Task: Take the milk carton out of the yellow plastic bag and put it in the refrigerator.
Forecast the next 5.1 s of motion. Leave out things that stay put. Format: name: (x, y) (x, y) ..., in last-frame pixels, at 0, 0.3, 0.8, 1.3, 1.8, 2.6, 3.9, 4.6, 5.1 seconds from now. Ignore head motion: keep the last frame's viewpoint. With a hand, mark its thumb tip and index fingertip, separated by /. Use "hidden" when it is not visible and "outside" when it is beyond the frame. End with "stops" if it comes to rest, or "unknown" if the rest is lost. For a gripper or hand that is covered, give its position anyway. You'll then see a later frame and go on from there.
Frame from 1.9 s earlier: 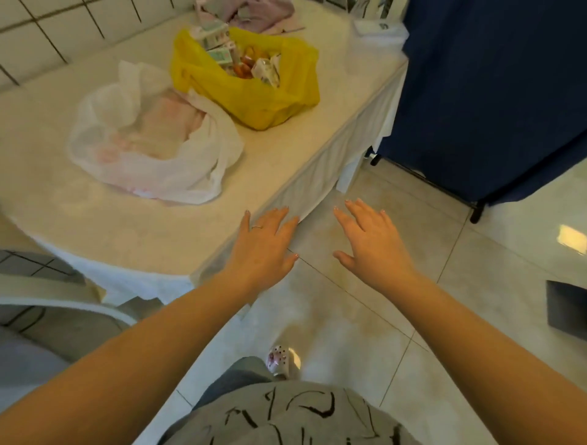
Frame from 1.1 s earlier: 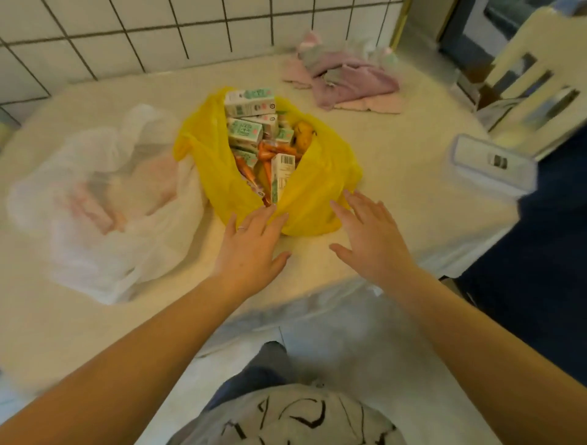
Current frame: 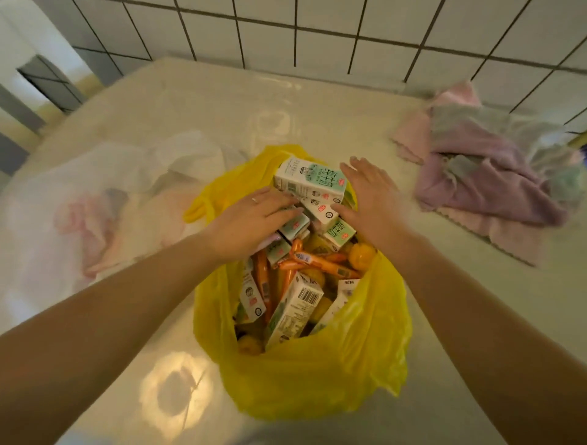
white and teal milk carton: (312, 179) (310, 179) (334, 166) (319, 182) (314, 176) outside hidden hidden outside
white and green milk carton: (293, 223) (292, 225) (279, 203) (270, 204) (245, 196) outside hidden hidden outside
left hand: (273, 239)/(294, 208) (267, 235)/(292, 209) (280, 217)/(274, 179) (268, 214)/(258, 181) (252, 204)/(237, 167) unknown
right hand: (332, 203)/(343, 159) (327, 198)/(340, 161) (325, 169)/(340, 122) (305, 187)/(327, 133) (301, 185)/(322, 129) unknown

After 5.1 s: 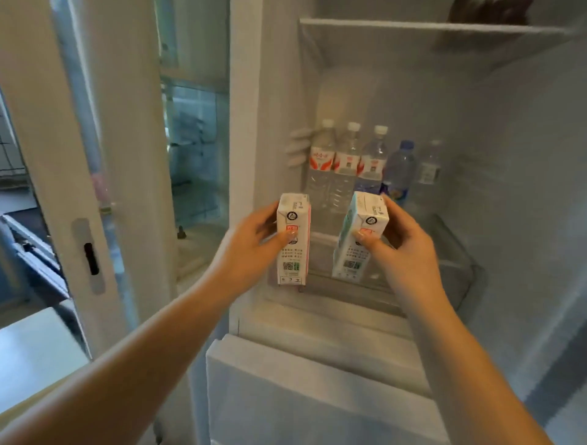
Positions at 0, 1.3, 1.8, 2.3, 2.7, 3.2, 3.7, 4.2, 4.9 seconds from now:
white and teal milk carton: (360, 236) (353, 202) (344, 200) (324, 190) (322, 187) (321, 190) (321, 190) (321, 190) hidden
white and green milk carton: (293, 239) (334, 199) (327, 196) (308, 186) (306, 185) (304, 187) (304, 187) (304, 187) hidden
left hand: (290, 233)/(293, 203) (331, 192)/(328, 174) (326, 198)/(326, 180) (310, 190)/(307, 174) (312, 193)/(304, 174) (320, 211)/(314, 183) (329, 273)/(332, 240) outside/(365, 444) unknown
right hand: (356, 233)/(377, 191) (347, 202)/(357, 183) (341, 205)/(350, 184) (320, 196)/(329, 177) (318, 196)/(325, 176) (338, 206)/(346, 180) (374, 284)/(381, 248) outside unknown

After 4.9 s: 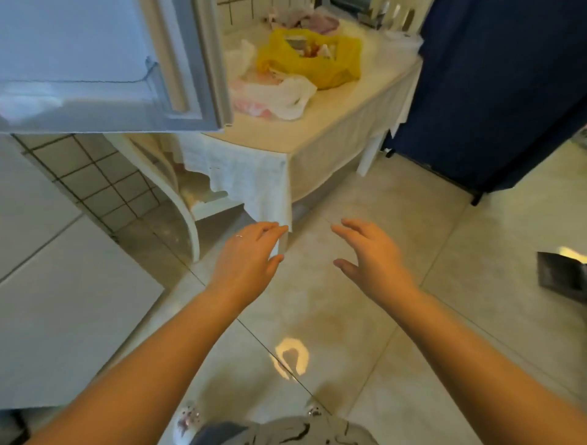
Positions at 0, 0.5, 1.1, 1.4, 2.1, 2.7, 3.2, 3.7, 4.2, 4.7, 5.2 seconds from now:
white and teal milk carton: hidden (293, 41) (293, 41) (293, 41) (293, 41) (293, 41) (293, 40) (299, 22) (307, 24) (307, 27) outside
white and green milk carton: hidden hidden (295, 53) (295, 53) (295, 53) (295, 53) (297, 56) (298, 47) (295, 34) (295, 42) (301, 4)
left hand: (280, 256)/(282, 225) (356, 198)/(358, 178) (371, 97)/(372, 83) (369, 75)/(365, 63) (328, 44)/(321, 33) (300, 49)/(295, 39) (294, 60)/(293, 53) (294, 45)/(291, 44) (300, 39)/(290, 33) (303, 47)/(289, 36) (309, 12)/outside
right hand: (336, 267)/(335, 229) (403, 212)/(404, 185) (403, 105)/(402, 89) (399, 77)/(394, 62) (351, 36)/(342, 23) (313, 39)/(302, 31) (303, 43)/(295, 37) (304, 23)/(298, 20) (306, 25)/(296, 18) (312, 32)/(297, 19) (311, 4)/outside

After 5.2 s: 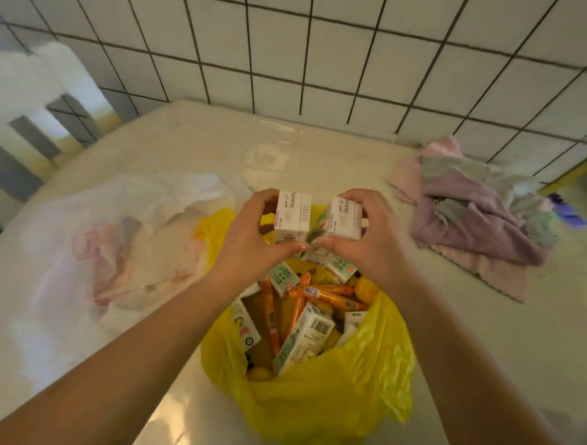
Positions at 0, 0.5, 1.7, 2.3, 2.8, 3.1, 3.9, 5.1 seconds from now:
white and teal milk carton: (338, 223) (192, 408) hidden hidden hidden outside outside outside
white and green milk carton: (293, 218) (100, 434) hidden hidden hidden outside outside outside
left hand: (305, 245)/(285, 195) (159, 426)/(62, 392) unknown
right hand: (314, 239)/(335, 195) (162, 432)/(170, 363) unknown

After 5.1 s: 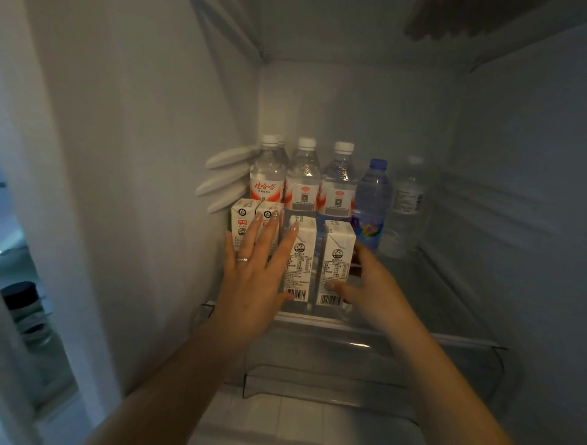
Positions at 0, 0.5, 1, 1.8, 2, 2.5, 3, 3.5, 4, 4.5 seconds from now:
white and teal milk carton: (336, 262) (323, 251) (316, 243) (310, 248) (310, 248) hidden hidden hidden hidden hidden
white and green milk carton: (299, 258) (297, 249) (292, 241) (286, 243) (286, 243) hidden hidden hidden hidden hidden
left hand: (291, 301)/(288, 224) (288, 289)/(284, 217) (284, 283)/(281, 214) (293, 346)/(296, 287) outside/(318, 401) unknown
right hand: (325, 284)/(335, 241) (315, 270)/(324, 231) (308, 261)/(323, 227) (348, 337)/(358, 276) outside/(387, 381) unknown

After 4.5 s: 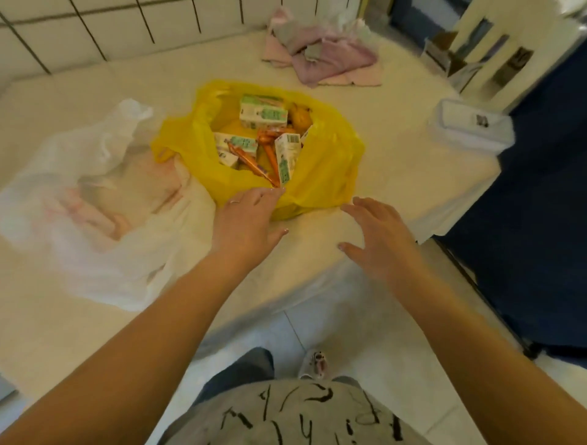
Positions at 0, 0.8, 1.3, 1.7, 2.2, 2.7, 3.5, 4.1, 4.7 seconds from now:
white and green milk carton: (237, 145) (237, 145) (247, 144) (249, 149) (252, 150) (233, 104) (236, 109) (184, 97) outside
white and green milk carton: (263, 114) (263, 114) (260, 113) (260, 117) (258, 116) (258, 87) (258, 108) (222, 64) outside
left hand: (288, 226)/(282, 184) (249, 143)/(237, 112) (253, 144)/(245, 123) (252, 151)/(252, 132) (251, 151)/(250, 133) (235, 112)/(220, 89) (241, 112)/(220, 96) (190, 102)/(152, 67) outside
right hand: (337, 240)/(342, 199) (288, 120)/(278, 95) (275, 118)/(265, 102) (277, 124)/(272, 106) (273, 123)/(272, 105) (254, 89)/(242, 64) (254, 111)/(256, 92) (220, 71)/(216, 29) outside

